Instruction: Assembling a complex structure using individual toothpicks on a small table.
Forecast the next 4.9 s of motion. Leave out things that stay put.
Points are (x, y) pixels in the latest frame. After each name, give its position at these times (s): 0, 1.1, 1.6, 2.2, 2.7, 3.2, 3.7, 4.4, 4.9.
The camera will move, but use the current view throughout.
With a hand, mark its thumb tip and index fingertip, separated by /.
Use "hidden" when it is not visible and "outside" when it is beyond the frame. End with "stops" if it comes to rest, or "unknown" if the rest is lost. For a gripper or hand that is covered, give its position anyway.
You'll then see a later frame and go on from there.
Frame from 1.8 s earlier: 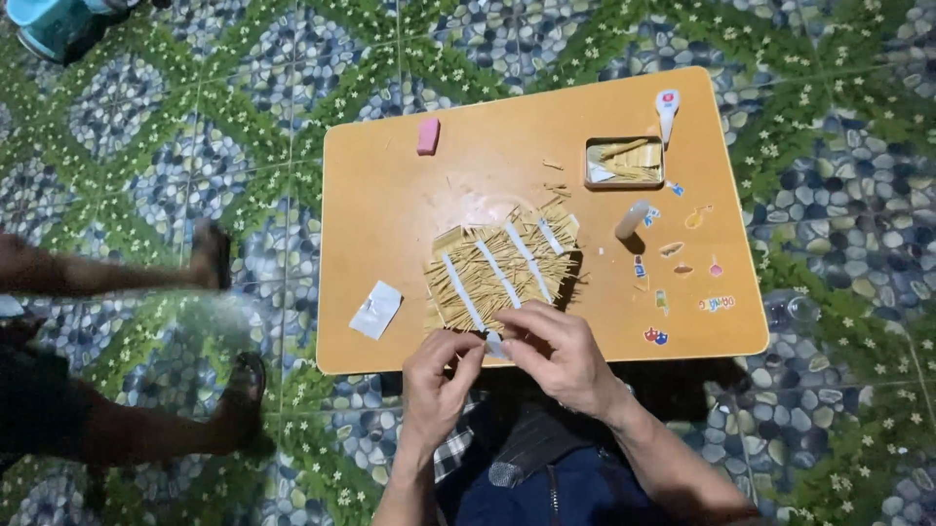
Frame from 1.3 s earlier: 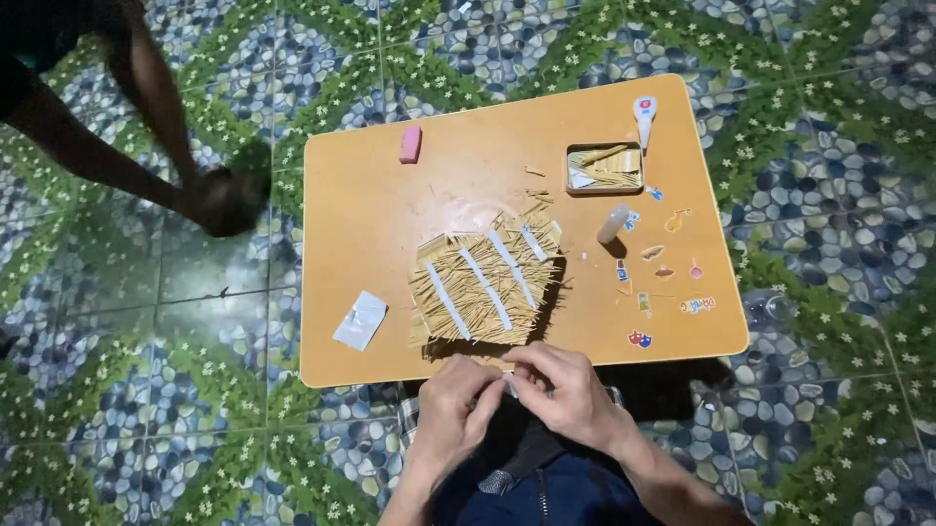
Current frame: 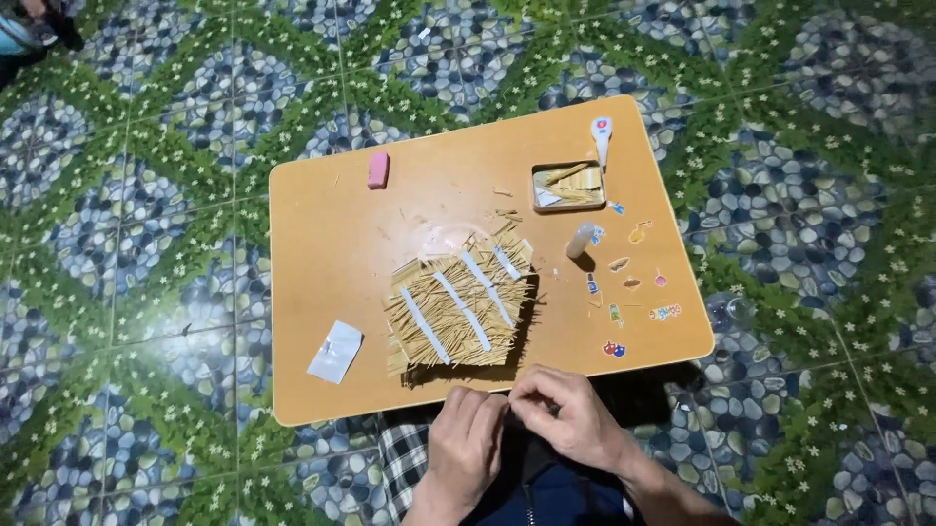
short white tape strip: hidden hidden (514, 402) (515, 397) (512, 396) (506, 384) (529, 372) (527, 377) (515, 376)
tiny torn scrap of tape: hidden hidden hidden hidden hidden hidden (331, 344) (338, 316) (328, 315)
left hand: (507, 410)/(509, 401) (522, 421)/(518, 409) (505, 408)/(507, 401) (507, 408)/(507, 407) (503, 408)/(504, 406) (491, 395)/(488, 393) (334, 354)/(342, 353) (321, 320)/(330, 315) (367, 339)/(370, 325)
right hand: (520, 410)/(517, 409) (522, 411)/(528, 417) (519, 423)/(517, 410) (524, 407)/(523, 403) (520, 418)/(520, 411) (511, 380)/(507, 381) (537, 370)/(530, 368) (530, 377)/(529, 380) (522, 378)/(516, 373)

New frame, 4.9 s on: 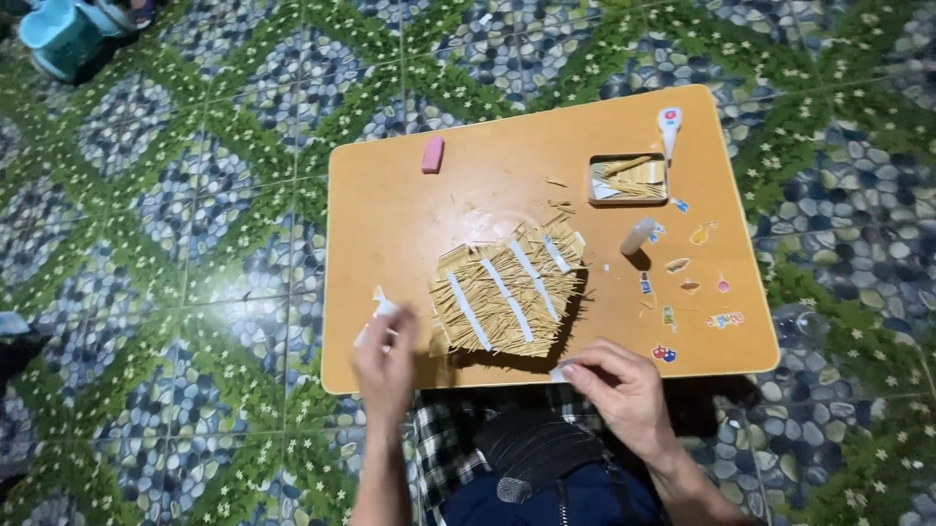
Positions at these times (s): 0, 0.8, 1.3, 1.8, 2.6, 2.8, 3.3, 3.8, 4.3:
short white tape strip: (560, 373) (548, 378) (466, 361) (465, 358) (466, 356) (462, 351) (534, 196) (540, 198) (542, 201)
left hand: (409, 322)/(412, 308) (530, 391)/(532, 392) (458, 381)/(462, 365) (454, 381)/(455, 365) (454, 379)/(455, 363) (450, 364)/(452, 352) (527, 206)/(522, 207) (532, 208)/(527, 207) (533, 212)/(527, 209)
right hand: (567, 375)/(562, 370) (571, 375)/(566, 373) (580, 250)/(557, 227) (561, 240)/(540, 221) (555, 238)/(539, 230) (558, 238)/(539, 228) (557, 244)/(540, 199) (563, 229)/(558, 192) (578, 258)/(571, 225)

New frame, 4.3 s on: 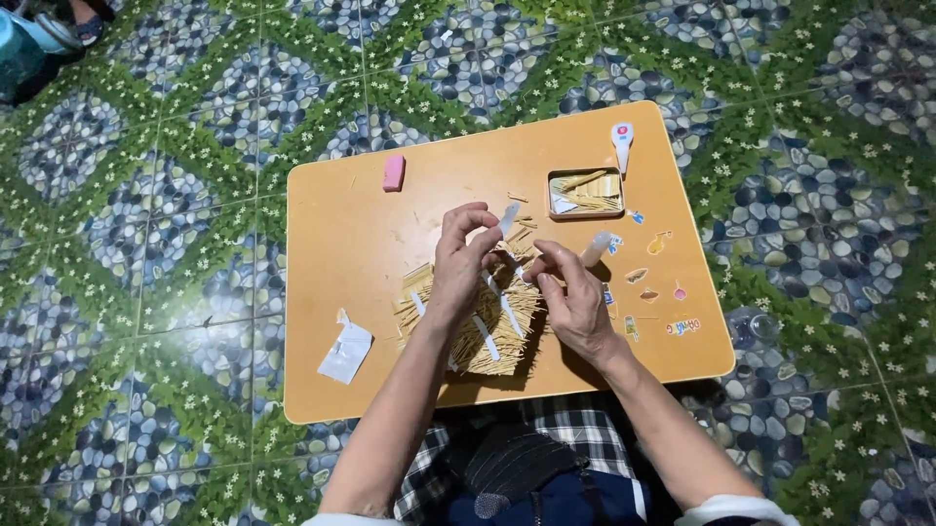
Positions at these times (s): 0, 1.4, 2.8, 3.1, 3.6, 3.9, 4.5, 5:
short white tape strip: (507, 219) (496, 223) (508, 230) (503, 229) (479, 234) (453, 243) (456, 265) (519, 253)
left hand: (499, 230)/(494, 227) (487, 233)/(485, 228) (500, 242)/(496, 235) (498, 240)/(492, 235) (476, 244)/(475, 238) (448, 253)/(446, 250) (448, 274)/(448, 272) (510, 259)/(506, 257)
right hand: (543, 274)/(536, 242) (536, 263)/(524, 240) (548, 275)/(539, 253) (547, 274)/(539, 251) (597, 277)/(586, 261) (583, 285)/(576, 270) (581, 284)/(574, 268) (581, 281)/(570, 266)

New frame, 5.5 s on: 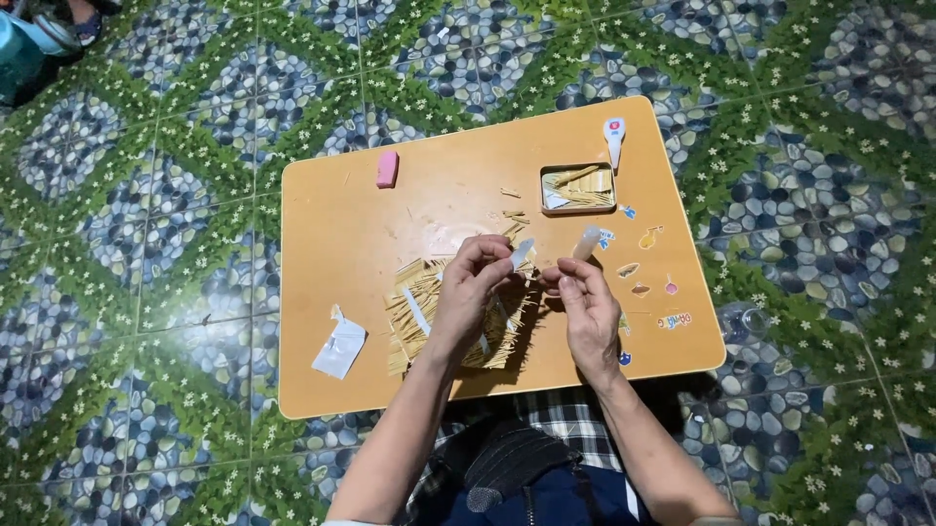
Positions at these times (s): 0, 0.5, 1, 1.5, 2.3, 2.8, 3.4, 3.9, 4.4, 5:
short white tape strip: (521, 253) (520, 253) (518, 253) (483, 248) (512, 401) (566, 351) (583, 324) hidden hidden hidden
left hand: (512, 259)/(509, 256) (511, 260)/(508, 256) (509, 260)/(506, 257) (478, 257)/(476, 257) (501, 404)/(512, 397) (411, 366)/(414, 349) (390, 342)/(385, 330) (402, 343)/(402, 336) (405, 343)/(408, 351) (407, 339)/(407, 346)
right hand: (568, 280)/(561, 264) (561, 283)/(553, 265) (554, 288)/(550, 266) (563, 279)/(553, 261) (529, 405)/(523, 398) (590, 364)/(584, 349) (599, 312)/(596, 311) (580, 296)/(573, 275) (551, 282)/(538, 275) (555, 282)/(543, 277)

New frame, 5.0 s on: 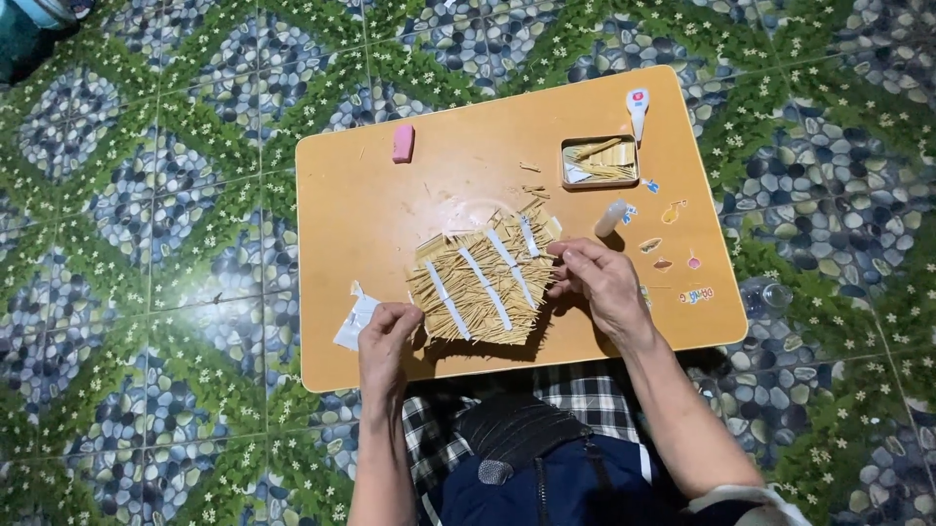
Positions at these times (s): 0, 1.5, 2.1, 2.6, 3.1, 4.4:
toothpick structure with white tape strips: (483, 283) (412, 236) (420, 240) (464, 271) (473, 273) (473, 271)
left hand: (417, 311)/(417, 319) (325, 275)/(320, 274) (337, 277)/(334, 275) (402, 304)/(400, 303) (409, 302)/(408, 304) (356, 340)/(342, 325)
right hand: (568, 252)/(555, 247) (522, 179)/(506, 173) (525, 189)/(510, 183) (549, 235)/(539, 228) (551, 246)/(546, 238) (569, 254)/(560, 217)

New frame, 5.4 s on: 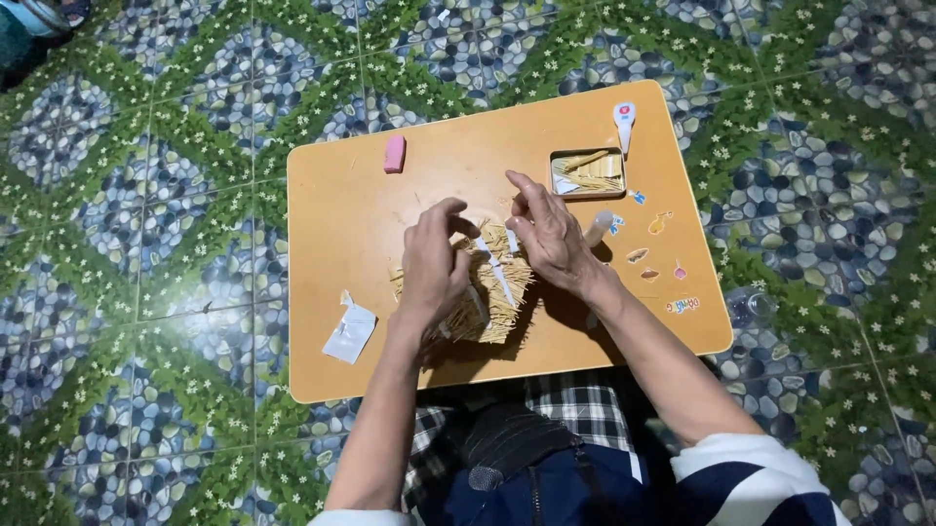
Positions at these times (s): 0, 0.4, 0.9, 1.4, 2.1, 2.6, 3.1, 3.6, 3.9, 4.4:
left hand: (456, 251)/(463, 203) (470, 247)/(491, 181) (508, 248)/(497, 184) (509, 252)/(502, 185) (506, 251)/(501, 180) (505, 251)/(497, 183) stops
right hand: (513, 218)/(507, 173) (512, 225)/(510, 181) (513, 227)/(510, 182) (538, 236)/(533, 191) (525, 210)/(523, 173) (530, 189)/(529, 157) (537, 194)/(531, 164) (522, 198)/(522, 154) (517, 192)/(516, 147) (512, 262)/(504, 226)

